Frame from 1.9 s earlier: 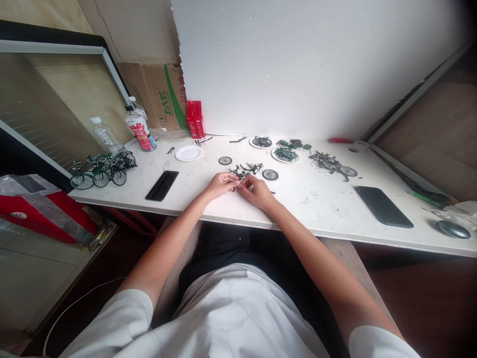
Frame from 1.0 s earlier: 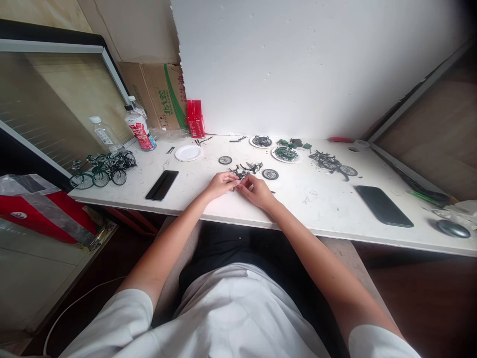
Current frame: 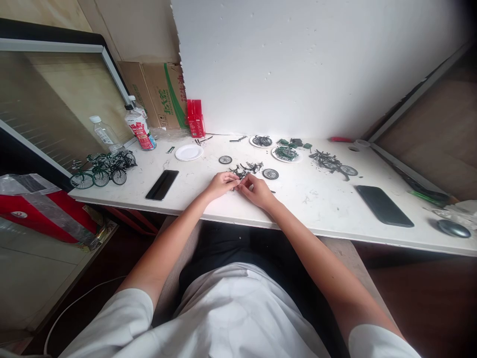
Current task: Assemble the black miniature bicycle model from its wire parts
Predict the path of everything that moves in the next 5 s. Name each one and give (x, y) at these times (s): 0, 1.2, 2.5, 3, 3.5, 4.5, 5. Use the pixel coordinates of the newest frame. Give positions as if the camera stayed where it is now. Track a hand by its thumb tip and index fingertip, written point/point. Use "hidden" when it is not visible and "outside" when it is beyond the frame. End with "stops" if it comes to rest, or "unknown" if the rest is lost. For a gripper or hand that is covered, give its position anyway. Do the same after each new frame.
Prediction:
left hand: (241, 182)/(239, 179) (241, 182)/(239, 179) (241, 182)/(239, 180) (241, 180)/(239, 178) (241, 181)/(239, 177) (235, 165)/(235, 165) (240, 170)/(242, 173)
right hand: (239, 186)/(243, 187) (239, 185)/(242, 187) (238, 188)/(242, 187) (240, 186)/(243, 187) (240, 184)/(242, 185) (245, 176)/(251, 167) (244, 177)/(247, 183)

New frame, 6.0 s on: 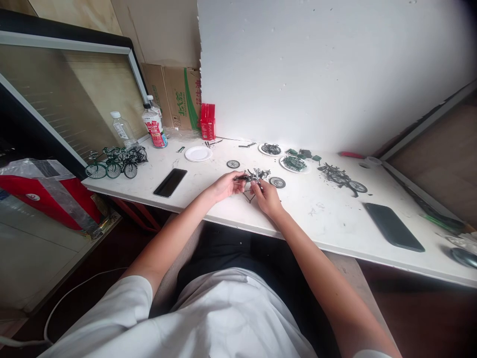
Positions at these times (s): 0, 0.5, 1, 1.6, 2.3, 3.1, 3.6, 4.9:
left hand: (245, 173)/(246, 177) (250, 182)/(249, 175) (249, 175)/(247, 176) (247, 174)/(244, 176) (247, 175)/(247, 177) (247, 178)/(245, 177) (247, 181)/(244, 177) (248, 182)/(247, 178)

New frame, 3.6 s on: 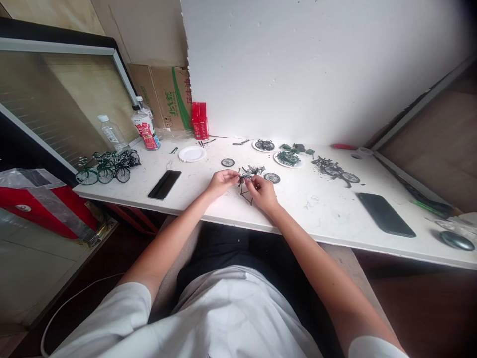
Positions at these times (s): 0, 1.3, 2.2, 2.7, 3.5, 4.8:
black miniature bicycle frame: (247, 188) (248, 187) (248, 187) (247, 187) (236, 174) (240, 178)
left hand: (241, 179)/(239, 175) (242, 180)/(242, 175) (243, 182)/(242, 177) (244, 182)/(242, 180) (230, 166)/(228, 168) (235, 172)/(232, 169)
right hand: (246, 179)/(250, 187) (246, 181)/(250, 182) (247, 179)/(250, 182) (247, 179)/(251, 184) (268, 168)/(263, 169) (260, 183)/(258, 185)

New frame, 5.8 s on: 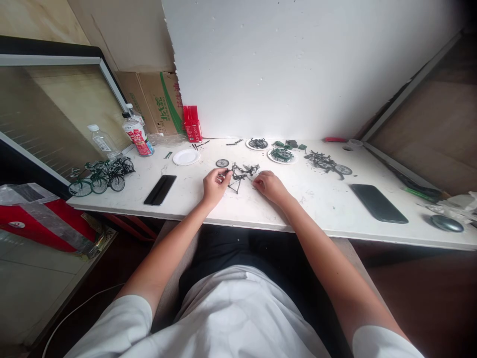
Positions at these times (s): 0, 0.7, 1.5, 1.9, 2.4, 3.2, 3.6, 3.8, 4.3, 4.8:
black miniature bicycle frame: (236, 180) (236, 182) (238, 183) (237, 183) (238, 184) (237, 184) (245, 191) (249, 183) (250, 187) (245, 189)
left hand: (231, 173)/(228, 171) (232, 174)/(229, 172) (233, 175)/(230, 172) (232, 175)/(230, 173) (233, 175)/(230, 173) (233, 173)/(230, 174) (243, 178)/(246, 177) (246, 181)/(249, 178) (243, 179)/(246, 179) (246, 179)/(245, 183)
right hand: (254, 183)/(254, 185) (256, 182)/(257, 185) (258, 183)/(260, 189) (259, 183)/(260, 188) (260, 183)/(261, 187) (260, 177)/(260, 178) (259, 166)/(261, 171) (258, 168)/(259, 171) (255, 172)/(256, 174) (258, 183)/(252, 180)

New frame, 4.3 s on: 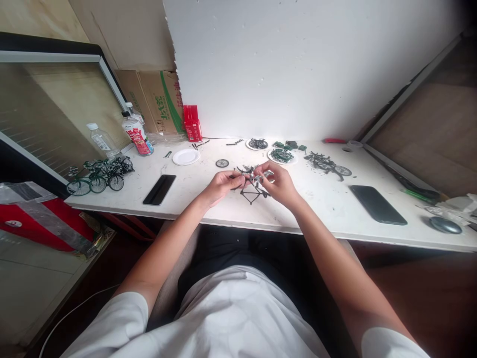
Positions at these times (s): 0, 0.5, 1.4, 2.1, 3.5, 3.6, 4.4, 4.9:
right hand: (255, 173)/(256, 174) (258, 183)/(252, 180) (251, 174)/(250, 176) stops

